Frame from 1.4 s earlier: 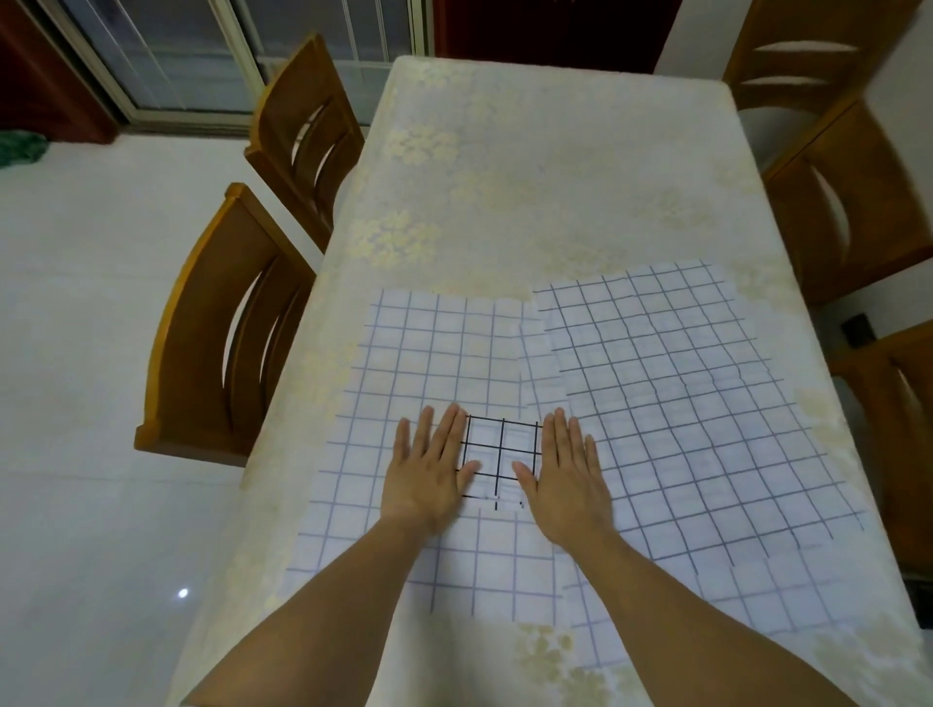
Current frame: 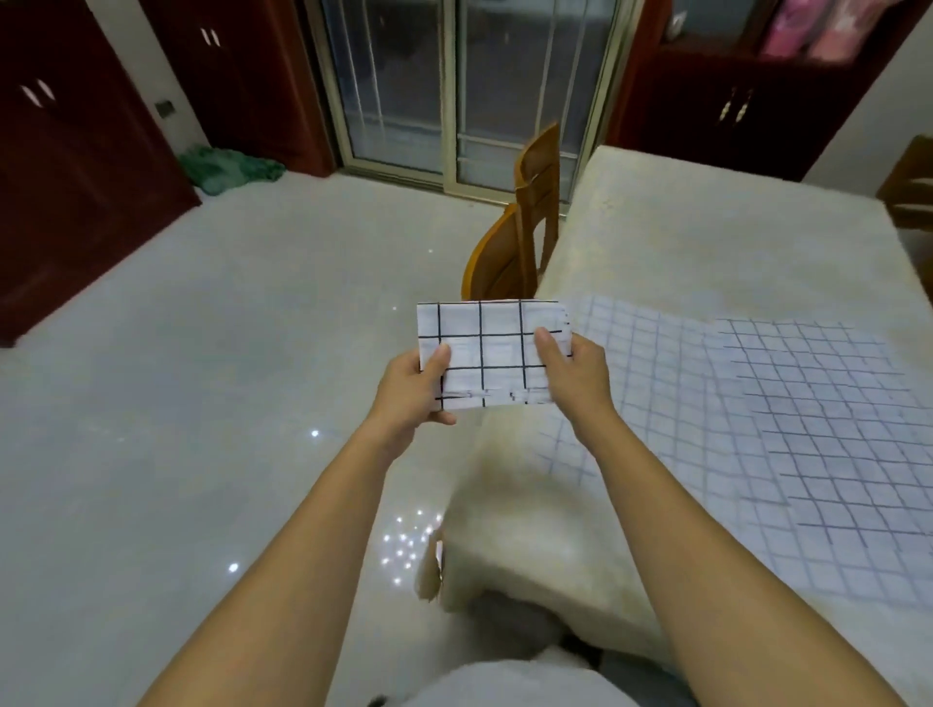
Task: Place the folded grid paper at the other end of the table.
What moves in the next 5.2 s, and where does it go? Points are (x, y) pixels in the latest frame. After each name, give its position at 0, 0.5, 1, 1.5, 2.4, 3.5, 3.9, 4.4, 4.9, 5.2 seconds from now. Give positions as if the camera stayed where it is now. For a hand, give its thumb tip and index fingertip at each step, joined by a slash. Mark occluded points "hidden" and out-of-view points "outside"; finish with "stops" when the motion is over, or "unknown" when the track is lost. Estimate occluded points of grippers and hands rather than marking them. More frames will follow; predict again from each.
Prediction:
small folded black-grid paper: (493, 353) (227, 336) (193, 237) (271, 148) (372, 72) (512, 10) (557, 8) (617, 8) (699, 34) (714, 37)
left hand: (445, 345)/(458, 355) (177, 333)/(201, 347) (136, 238)/(167, 263) (223, 141)/(234, 173) (351, 58)/(355, 76) outside/(500, 7) outside outside (704, 23)/(700, 32) (732, 33)/(727, 46)
right hand: (541, 330)/(532, 337) (289, 304)/(305, 345) (241, 217)/(257, 253) (314, 143)/(322, 177) (402, 74)/(389, 86) (529, 1)/(521, 9) (571, 0)/(568, 6) (634, 1)/(630, 5) (705, 27)/(701, 33) (710, 41)/(700, 39)

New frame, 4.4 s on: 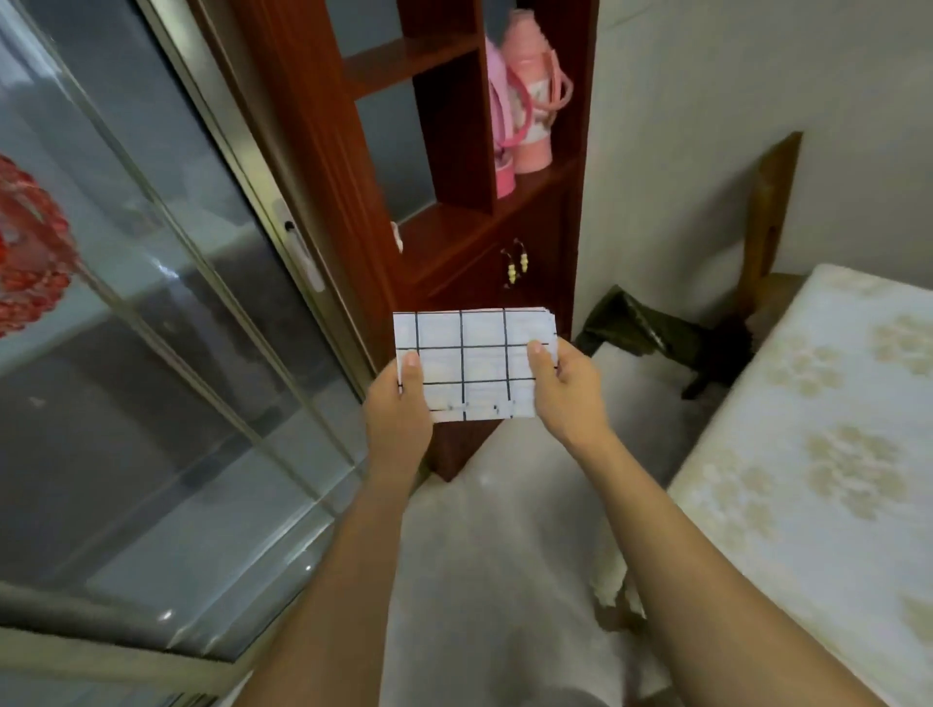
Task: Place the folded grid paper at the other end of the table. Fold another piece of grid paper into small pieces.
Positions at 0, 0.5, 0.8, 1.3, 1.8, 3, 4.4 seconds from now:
small folded black-grid paper: (475, 364) (674, 300) (750, 305) (919, 344) outside (818, 542) (813, 525)
left hand: (410, 352)/(438, 376) (622, 264)/(633, 280) (707, 256)/(716, 276) (892, 276)/(851, 306) outside (831, 536)/(874, 576) outside
right hand: (533, 342)/(515, 348) (731, 291)/(709, 297) (804, 313)/(771, 318) outside outside (810, 501)/(838, 556) outside

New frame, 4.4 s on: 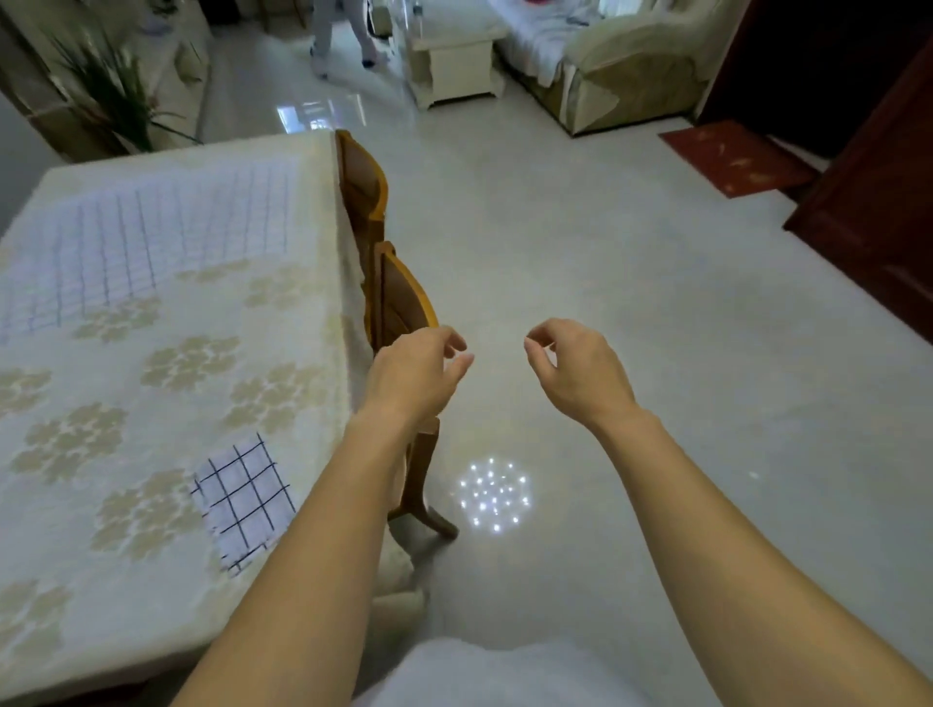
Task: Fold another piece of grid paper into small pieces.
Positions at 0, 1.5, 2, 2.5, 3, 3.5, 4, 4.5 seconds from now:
left hand: (473, 349)/(463, 344) (399, 117)/(394, 125) (350, 82)/(350, 88) (288, 79)/(287, 87) (263, 54)/(259, 63) (234, 68)/(231, 76) (224, 96)/(222, 107) (209, 86)/(210, 96)
right hand: (534, 343)/(533, 344) (438, 100)/(434, 106) (388, 58)/(385, 64) (314, 46)/(311, 52) (268, 34)/(262, 39) (235, 46)/(228, 52) (205, 70)/(200, 79) (172, 74)/(169, 84)

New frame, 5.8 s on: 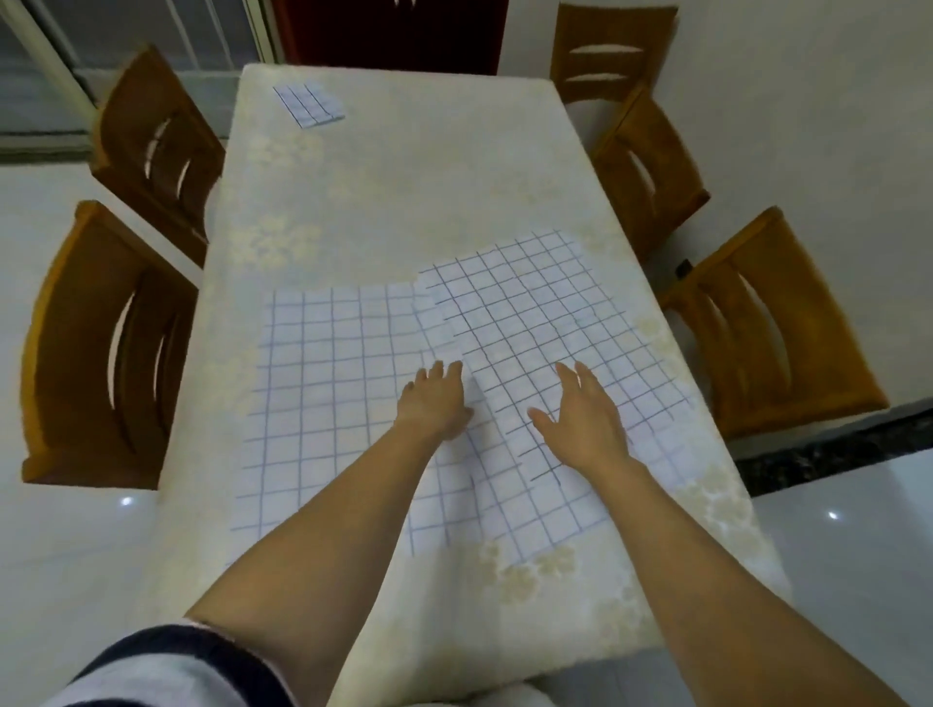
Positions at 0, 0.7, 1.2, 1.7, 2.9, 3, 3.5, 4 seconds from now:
white sheet of black-grid paper: (547, 343) (567, 344) (549, 352) (438, 374) (410, 378) stops
left hand: (471, 408)/(455, 359) (484, 323)/(469, 290) (426, 298)/(422, 299) (294, 409)/(302, 419) (415, 340)/(408, 311) (411, 339)/(405, 312) (384, 347)/(370, 316) (345, 421)/(335, 387)
right hand: (531, 406)/(563, 362) (517, 391)/(550, 349) (515, 400)/(544, 353) (382, 408)/(417, 360) (421, 344)/(435, 314) (421, 347)/(435, 317) (419, 360)/(435, 323) (477, 419)/(508, 385)

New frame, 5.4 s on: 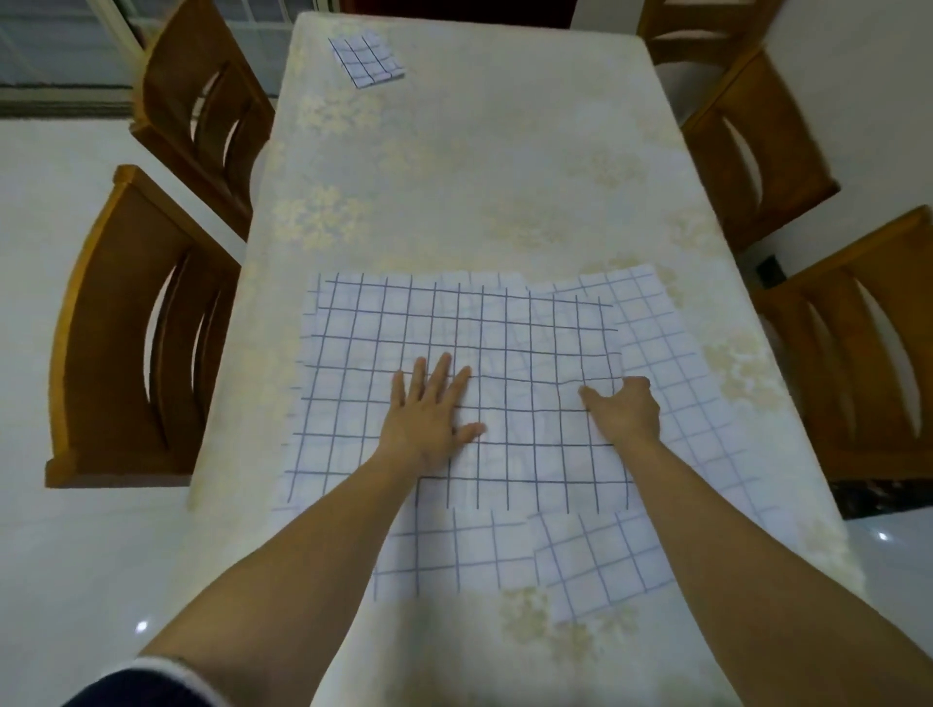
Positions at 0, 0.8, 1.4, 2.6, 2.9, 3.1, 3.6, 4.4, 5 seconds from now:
white sheet of black-grid paper: (464, 386) (509, 410) (498, 407) (418, 397) (416, 398) (416, 398) (416, 398) (414, 404) (479, 470)
left hand: (483, 420)/(462, 364) (509, 426)/(493, 359) (508, 455)/(500, 348) (346, 378)/(344, 343) (344, 379)/(350, 345) (353, 382)/(353, 352) (482, 451)/(475, 401) (472, 433)/(498, 397) (489, 384)/(488, 387)
right hand: (580, 385)/(624, 381) (675, 413)/(670, 419) (616, 367)/(588, 363) (366, 422)/(378, 371) (461, 378)/(475, 343) (484, 388)/(494, 353) (488, 362)/(487, 331) (493, 429)/(512, 428) (553, 442)/(557, 440)

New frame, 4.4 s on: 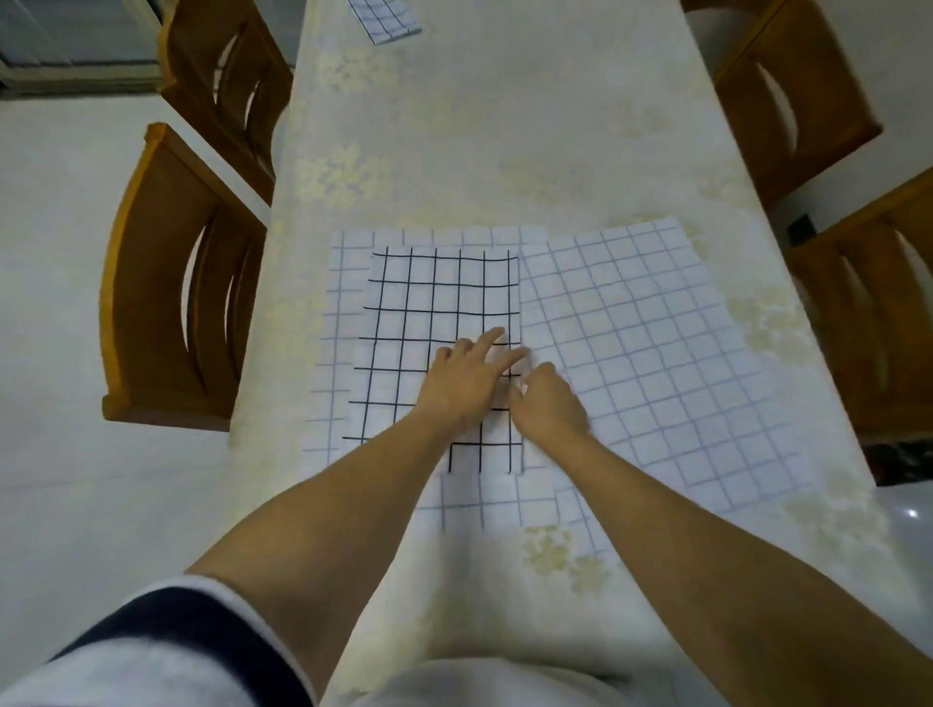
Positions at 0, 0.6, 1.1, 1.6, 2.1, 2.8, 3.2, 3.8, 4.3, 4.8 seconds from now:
white sheet of black-grid paper: (437, 353) (501, 414) (565, 399) (557, 394) (557, 394) (557, 394) (557, 394) (557, 392) (534, 395) (512, 395)
left hand: (494, 380)/(519, 346) (511, 331)/(509, 335) (452, 311)/(453, 314) (542, 367)/(535, 326) (507, 349)/(485, 304) (535, 390)/(516, 340) (558, 447)/(557, 334) (551, 450)/(554, 333) (517, 379)/(492, 310) (467, 387)/(449, 336)
right hand: (514, 376)/(533, 377) (574, 387)/(578, 385) (639, 321)/(640, 319) (543, 355)/(547, 327) (589, 347)/(614, 312) (613, 389)/(654, 352) (647, 366)/(701, 352) (647, 365)/(660, 377) (565, 364)/(573, 337) (479, 393)/(502, 359)

